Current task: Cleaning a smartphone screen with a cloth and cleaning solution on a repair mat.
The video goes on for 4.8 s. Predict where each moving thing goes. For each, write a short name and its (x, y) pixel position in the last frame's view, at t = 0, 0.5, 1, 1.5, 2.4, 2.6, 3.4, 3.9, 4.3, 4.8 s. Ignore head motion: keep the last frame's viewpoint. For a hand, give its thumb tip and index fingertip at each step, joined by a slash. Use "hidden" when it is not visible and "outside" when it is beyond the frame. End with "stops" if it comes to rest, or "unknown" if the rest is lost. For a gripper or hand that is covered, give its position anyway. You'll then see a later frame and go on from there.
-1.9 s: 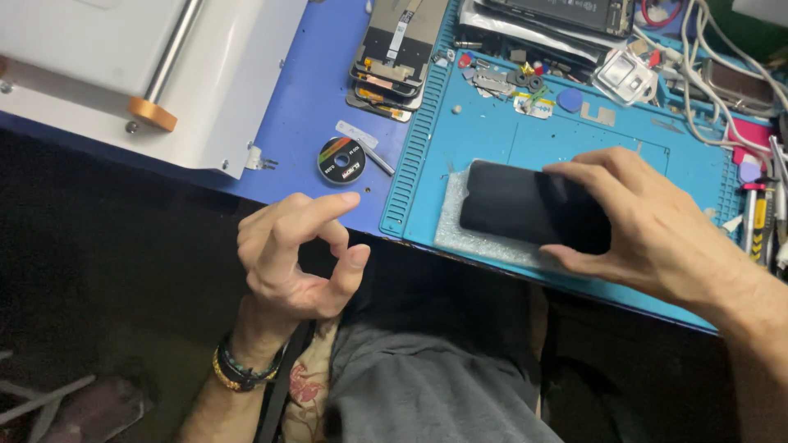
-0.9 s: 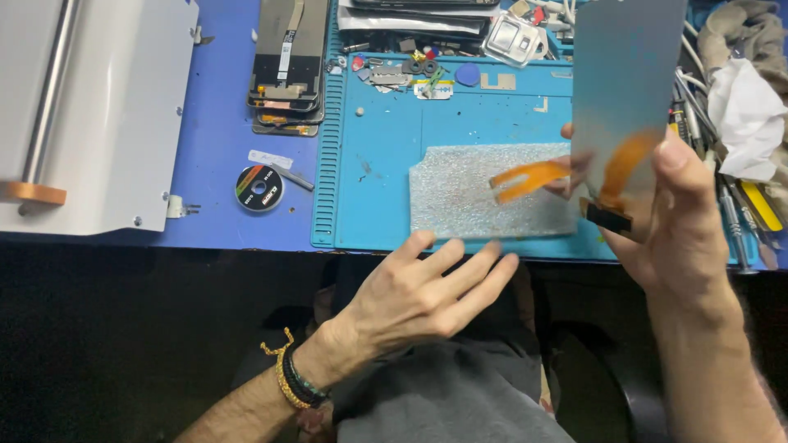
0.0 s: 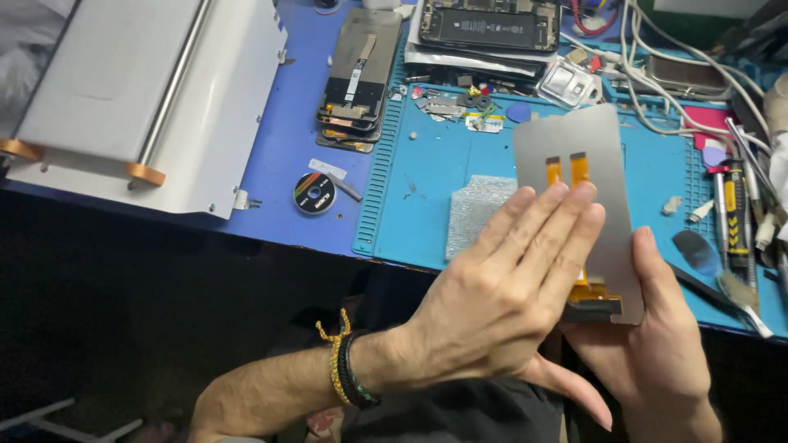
phone screen with orange flex cable: (579, 215) (565, 223) (537, 221) (536, 210) (280, 70) (283, 52) (301, 49) (302, 53) (300, 56) (301, 61)
left hand: (601, 420)/(590, 209) (469, 256)/(451, 165) (276, 416)/(341, 407) (421, 283)/(434, 255) (279, 134)/(252, 78) (275, 96)/(252, 50) (301, 104)/(291, 60) (298, 116)/(300, 90) (304, 123)/(291, 130) (287, 109)/(300, 104)
right hand: (639, 230)/(570, 197) (623, 226)/(543, 203) (534, 229)/(456, 226) (559, 215)/(492, 184) (272, 65)/(265, 97) (268, 40)/(261, 71) (436, 53)/(408, 67) (438, 93)/(409, 97) (373, 122)/(382, 110) (341, 136)/(352, 133)

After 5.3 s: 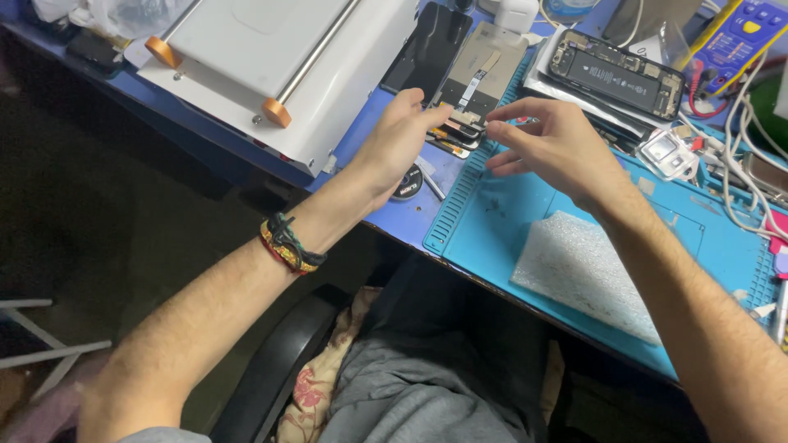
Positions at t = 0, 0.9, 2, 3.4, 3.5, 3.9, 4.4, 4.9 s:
cracked black phone screen: (478, 76) (491, 69) (493, 70) (655, 120) (663, 191) (631, 269) (559, 280) (526, 295)
left hand: (447, 103)/(423, 91) (475, 107)/(459, 58) (484, 119)/(466, 69) (559, 170)/(574, 135) (571, 232)/(595, 197) (562, 288)/(578, 250) (549, 260)/(531, 282) (492, 269)/(447, 282)
right hand: (486, 123)/(481, 125) (506, 108)/(497, 106) (624, 208)/(605, 197) (650, 260)/(623, 211) (644, 244)/(624, 180) (653, 279)/(646, 264) (593, 273)/(568, 257) (589, 314)/(562, 290)

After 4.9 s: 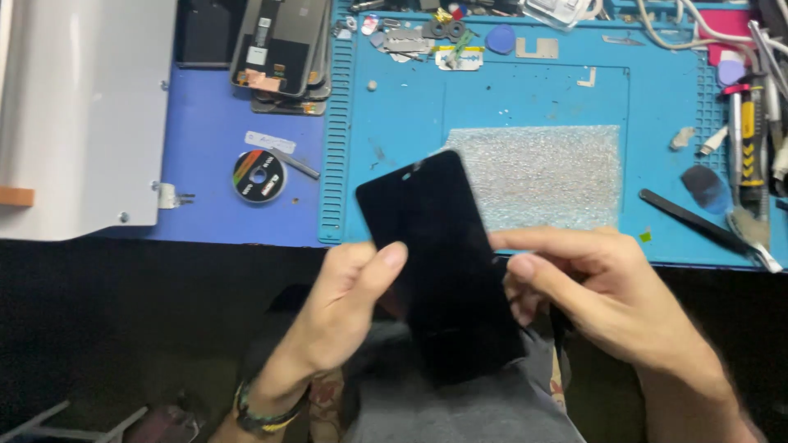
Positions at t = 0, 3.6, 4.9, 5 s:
cracked black phone screen: (441, 267) hidden (189, 401) (198, 398)
white foam pad: (536, 182) hidden (261, 310) (270, 313)
beige cleaning cloth: hidden (556, 356) (491, 338) (513, 344)
right hand: (519, 257)/(485, 236) (533, 337)/(510, 321) (459, 306)/(470, 284) (481, 290)/(494, 277)

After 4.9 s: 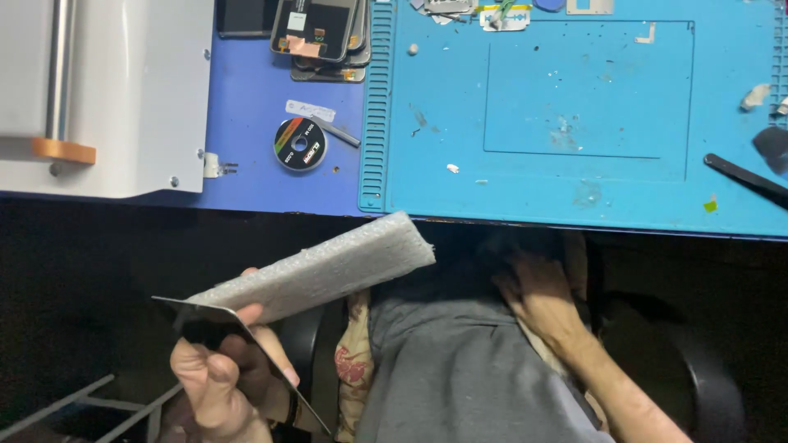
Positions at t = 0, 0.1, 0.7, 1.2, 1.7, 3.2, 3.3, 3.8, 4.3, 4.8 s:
cracked black phone screen: (240, 363) (248, 361) (245, 346) (238, 355) (236, 376) (322, 325) (325, 323) (467, 242) (533, 196) (511, 203)
white foam pad: (314, 271) (326, 275) (322, 265) (315, 270) (309, 283) (409, 244) (412, 243) (581, 188) (645, 145) (605, 155)
beige cleaning cloth: (532, 322) (557, 329) (524, 311) (522, 293) (428, 146) (585, 180) (636, 240) hidden hidden hidden
left hand: (217, 364)/(254, 308) (225, 365)/(262, 308) (229, 339)/(267, 296) (222, 350)/(260, 301) (218, 377)/(250, 327) (318, 315)/(332, 287) (323, 313)/(334, 292) (470, 200)/(473, 221) (541, 143)/(532, 180) (511, 151)/(523, 90)
right hand: (496, 290)/(507, 268) (519, 274)/(532, 261) (514, 327)/(508, 300) (523, 294)/(516, 283) (443, 167)/(410, 120) (684, 224)/(647, 226) (703, 247)/(676, 265) unknown

